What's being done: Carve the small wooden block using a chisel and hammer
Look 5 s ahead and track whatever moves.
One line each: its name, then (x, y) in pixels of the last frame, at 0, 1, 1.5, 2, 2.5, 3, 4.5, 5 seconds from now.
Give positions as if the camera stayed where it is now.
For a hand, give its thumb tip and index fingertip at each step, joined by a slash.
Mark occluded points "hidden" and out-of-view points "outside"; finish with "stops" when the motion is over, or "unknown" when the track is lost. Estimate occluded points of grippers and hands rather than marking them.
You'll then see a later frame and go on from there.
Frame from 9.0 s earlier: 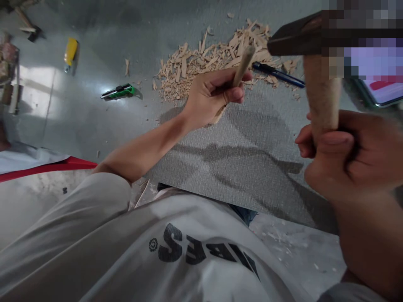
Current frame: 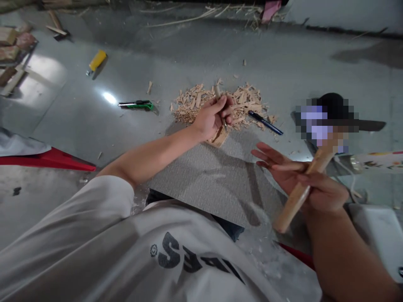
wood-handled chisel: (222, 107) (219, 112) (223, 111) (224, 111) (223, 111) (223, 112) (226, 113) (232, 111)
wood-handled hammer: (313, 172) (296, 170) (269, 177) (265, 179) (267, 180) (267, 180) (268, 176) (270, 182)
left hand: (224, 88)/(229, 99) (217, 89)/(222, 101) (227, 86)/(227, 103) (231, 89)/(228, 104) (235, 92)/(227, 106) (237, 94)/(228, 106) (235, 85)/(231, 105) (247, 85)/(241, 100)
right hand: (295, 175)/(273, 168) (271, 173)/(255, 175) (255, 170)/(273, 181) (254, 170)/(262, 175) (320, 152)/(347, 136) (314, 152)/(345, 137) (256, 168)/(259, 167) (257, 171)/(261, 169)

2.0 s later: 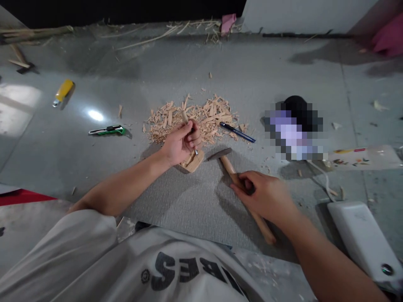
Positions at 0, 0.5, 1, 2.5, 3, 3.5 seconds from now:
wood-handled chisel: (190, 133) (189, 133) (189, 133) (192, 134) (196, 133) (202, 130)
left hand: (192, 110)/(191, 126) (197, 113)/(191, 128) (199, 115)/(192, 128) (194, 107)/(194, 126) (203, 108)/(202, 121) (209, 121)/(208, 135)
right hand: (231, 184)/(241, 187) (290, 158)/(312, 139) (286, 157)/(311, 139) (233, 182)/(238, 178) (235, 185)/(240, 181) unknown

